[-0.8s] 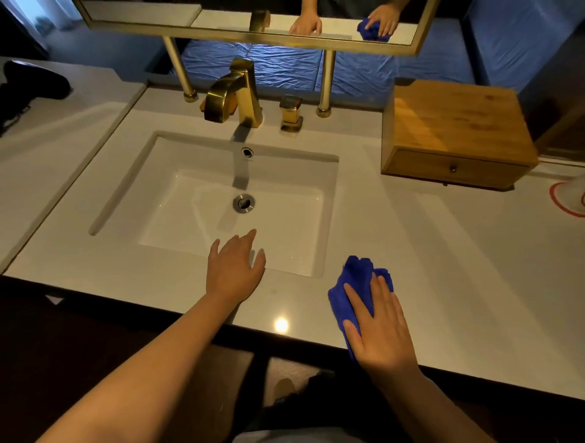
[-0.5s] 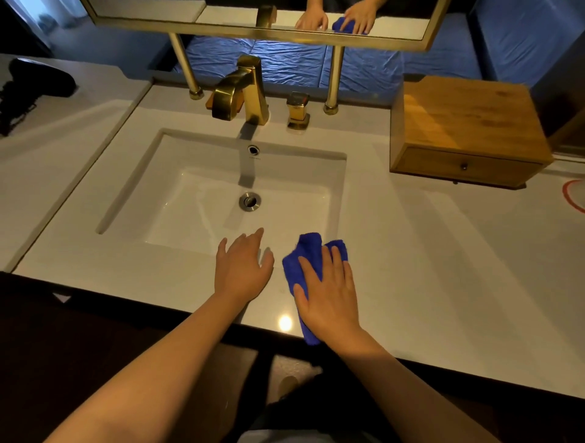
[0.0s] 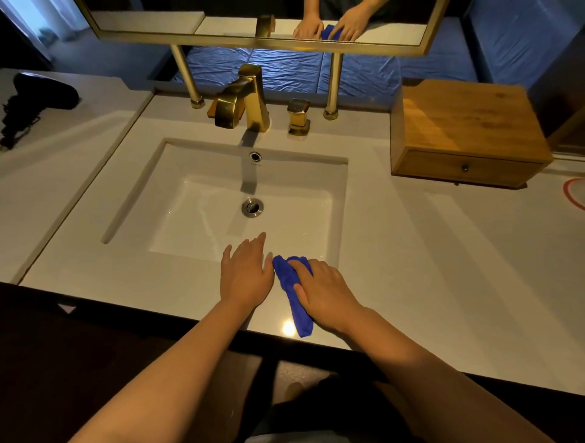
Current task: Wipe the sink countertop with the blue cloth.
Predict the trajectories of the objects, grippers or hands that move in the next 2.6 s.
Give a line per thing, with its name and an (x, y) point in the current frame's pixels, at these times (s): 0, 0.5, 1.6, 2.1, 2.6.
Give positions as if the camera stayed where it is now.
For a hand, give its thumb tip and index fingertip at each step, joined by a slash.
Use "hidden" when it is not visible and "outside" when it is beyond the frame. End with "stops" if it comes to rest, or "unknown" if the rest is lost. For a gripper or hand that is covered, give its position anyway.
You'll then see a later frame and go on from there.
blue cloth: (296, 285) (332, 242) outside outside outside
left hand: (267, 252)/(261, 231) (275, 251)/(265, 225) (468, 325)/(432, 285) stops
right hand: (296, 279)/(289, 258) (341, 249)/(331, 228) outside outside outside

